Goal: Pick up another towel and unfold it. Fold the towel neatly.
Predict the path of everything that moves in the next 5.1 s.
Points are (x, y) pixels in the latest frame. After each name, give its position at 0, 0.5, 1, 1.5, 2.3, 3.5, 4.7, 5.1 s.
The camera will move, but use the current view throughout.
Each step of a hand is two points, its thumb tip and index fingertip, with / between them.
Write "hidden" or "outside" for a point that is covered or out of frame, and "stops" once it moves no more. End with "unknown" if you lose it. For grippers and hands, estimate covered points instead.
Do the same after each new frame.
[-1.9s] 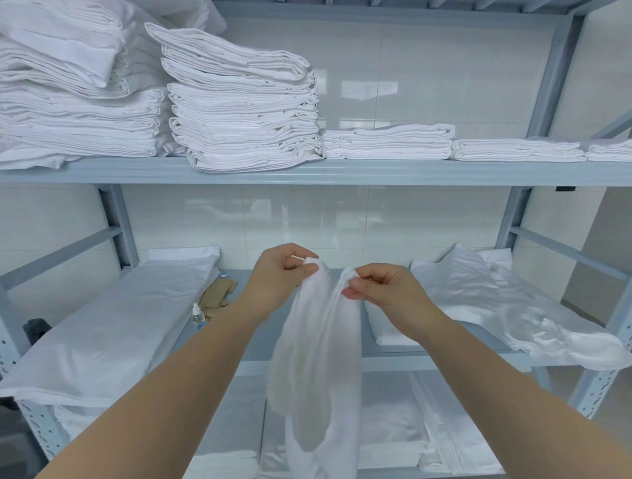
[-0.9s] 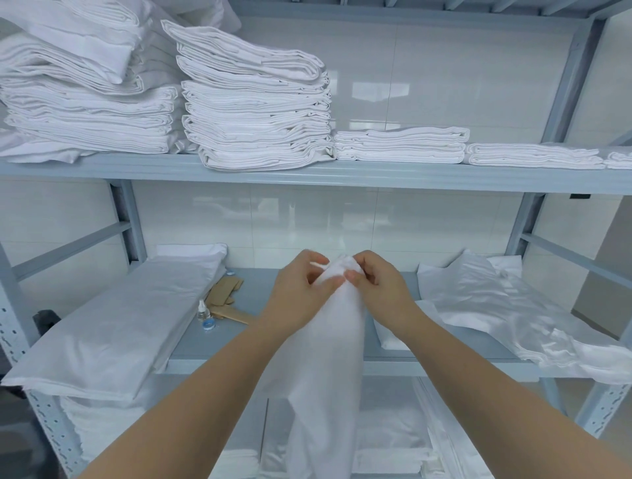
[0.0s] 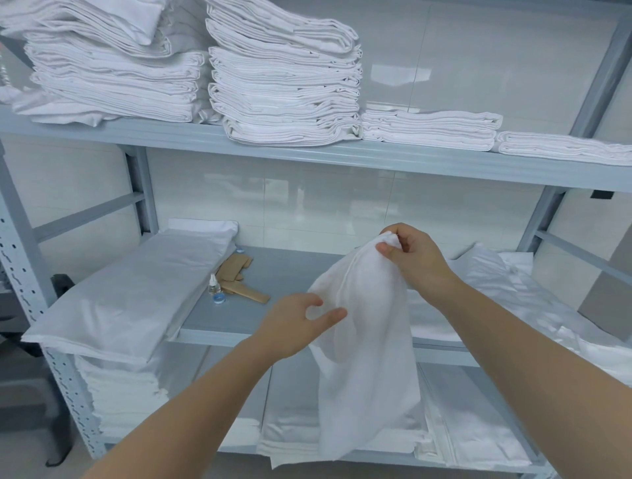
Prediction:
white towel: (365, 351) (372, 352) (370, 356) (348, 358) (361, 351) (316, 300) (317, 325) (314, 320)
left hand: (344, 311)/(324, 299) (333, 320)/(317, 303) (311, 303)/(291, 305) (293, 286)/(291, 288) (305, 295)/(307, 287) (284, 259)/(290, 255) (304, 284)/(297, 274) (310, 301)/(308, 289)
right hand: (379, 244)/(377, 242) (394, 243)/(392, 241) (419, 271)/(417, 271) (409, 287)/(415, 288) (403, 291)/(406, 287) (351, 259)/(353, 261) (325, 282)/(328, 275) (313, 300)/(315, 290)

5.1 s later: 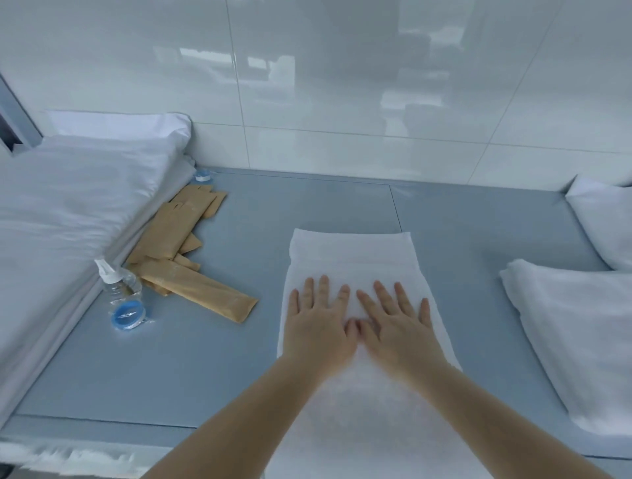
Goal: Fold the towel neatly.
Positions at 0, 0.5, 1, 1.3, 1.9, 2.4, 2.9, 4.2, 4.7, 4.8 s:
white towel: (363, 365) (360, 326) (359, 281) (361, 285) (372, 283) (380, 273) (373, 261) (371, 282) (377, 282) (377, 282)
left hand: (353, 313)/(345, 279) (352, 277)/(343, 247) (346, 232)/(336, 232) (355, 275)/(346, 250) (373, 299)/(354, 265) (370, 283)/(358, 263) (384, 287)/(365, 254) (390, 324)/(380, 279) (428, 324)/(370, 277) (445, 323)/(371, 277)
right hand: (360, 313)/(362, 282) (360, 277)/(362, 252) (362, 232)/(365, 221) (364, 264)/(359, 255) (397, 301)/(399, 272) (397, 335)/(406, 303) (401, 349)/(433, 322) (402, 353)/(423, 319) (447, 382)/(435, 354) (441, 396)/(428, 371)

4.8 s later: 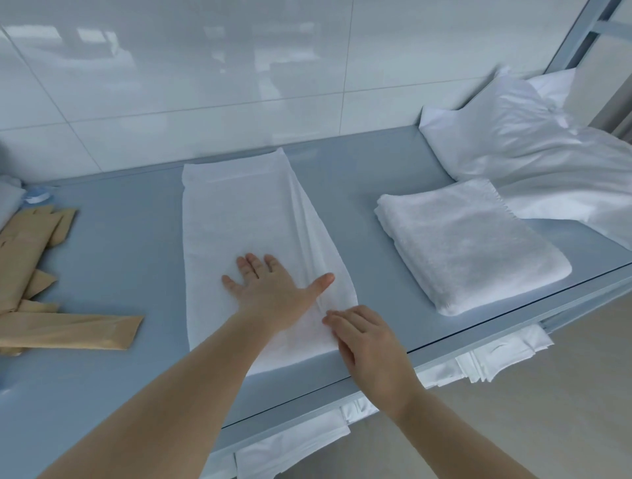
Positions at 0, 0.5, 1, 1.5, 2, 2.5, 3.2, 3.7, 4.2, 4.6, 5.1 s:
white towel: (262, 257) (263, 255) (264, 260) (270, 262) (264, 264) (263, 264) (260, 266) (262, 267) (261, 270) (254, 274) (247, 279)
left hand: (329, 274)/(262, 252) (329, 287)/(264, 252) (266, 307)/(242, 273) (261, 324)/(240, 276) (266, 328)/(240, 277) (263, 330)/(241, 277) (182, 332)/(177, 320) (194, 308)/(212, 316) (193, 324)/(208, 335) (189, 392)/(206, 332) (172, 361)/(182, 363)
right hand: (341, 337)/(324, 322) (347, 319)/(344, 316) (348, 332)/(343, 331) (386, 320)/(387, 328) (352, 335)/(366, 338) (357, 343)/(372, 347) (343, 326)/(355, 324) (340, 328)/(346, 321) (351, 316)/(356, 321) (347, 316)/(350, 320) (341, 340)/(350, 330)

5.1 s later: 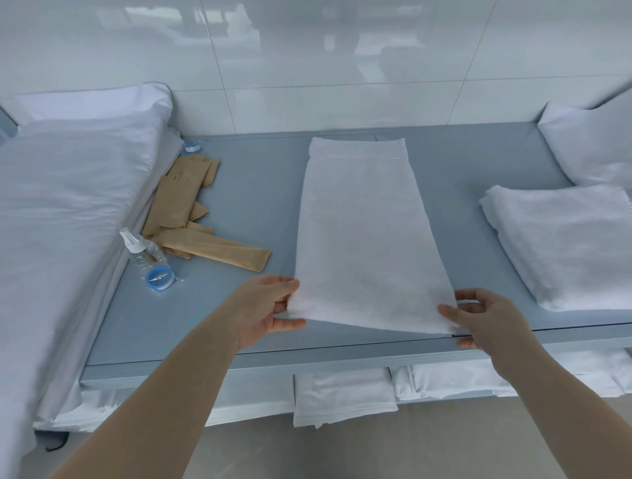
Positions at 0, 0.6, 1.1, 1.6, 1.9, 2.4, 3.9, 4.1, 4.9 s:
white towel: (365, 235) (365, 236) (367, 242) (365, 241) (364, 249) (362, 252) (350, 239) (351, 246) (366, 256)
left hand: (300, 285)/(305, 290) (296, 289)/(295, 291) (288, 294)/(284, 307) (359, 291)/(352, 258) (367, 299)/(352, 272) (337, 234)/(328, 237) (325, 170)/(320, 163) (326, 170)/(318, 177) (361, 257)/(344, 225)
right hand: (438, 305)/(447, 299) (437, 294)/(446, 307) (449, 300)/(458, 309) (383, 289)/(384, 255) (426, 276)/(437, 250) (386, 223)/(394, 201) (333, 193)/(330, 173) (346, 207)/(344, 184) (385, 232)/(383, 210)

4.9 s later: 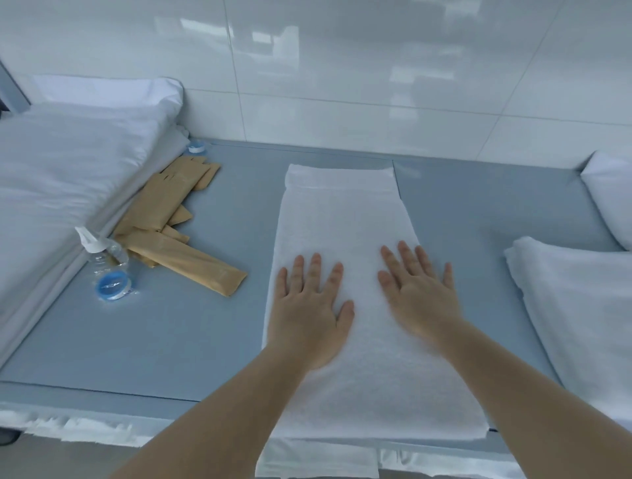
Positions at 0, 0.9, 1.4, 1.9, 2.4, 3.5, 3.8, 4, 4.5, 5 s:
white towel: (357, 296) (351, 260) (362, 284) (366, 305) (382, 346) (363, 287) (365, 299) (366, 302) (366, 297) (365, 311)
left hand: (349, 298)/(337, 257) (338, 306)/(335, 267) (342, 342)/(335, 298) (302, 446)/(330, 357) (258, 442)/(251, 450) (292, 250)/(295, 250) (292, 260)/(295, 264) (291, 260)/(293, 265) (354, 308)/(355, 274) (347, 309)/(343, 275)
right hand: (384, 272)/(386, 244) (353, 292)/(358, 260) (362, 362)/(357, 317) (448, 454)/(401, 383) outside (432, 263)/(430, 268) (439, 283)/(439, 298) (442, 286)/(442, 299) (367, 305)/(367, 274) (386, 306)/(384, 278)

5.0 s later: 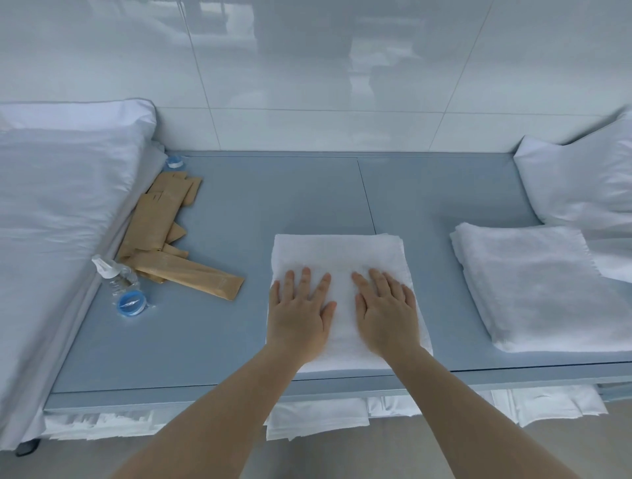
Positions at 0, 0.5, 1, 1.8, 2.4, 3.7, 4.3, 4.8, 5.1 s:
white towel: (344, 299) (343, 300) (345, 306) (355, 375) (367, 416) (572, 277) (560, 283) (554, 285) (520, 300)
left hand: (329, 300)/(324, 272) (336, 276)/(325, 242) (313, 276)/(304, 254) (314, 360)/(300, 328) (313, 406)/(297, 367) (531, 263)/(508, 233) (522, 276)/(500, 260) (543, 277)/(525, 248) (508, 292)/(491, 259)
right hand: (360, 293)/(357, 270) (350, 267)/(352, 241) (374, 285)/(376, 262) (404, 357)/(402, 326) (418, 390)/(410, 358) (630, 263)/(615, 243) (602, 279)/(597, 255) (564, 274)/(553, 246) (522, 288)/(522, 255)

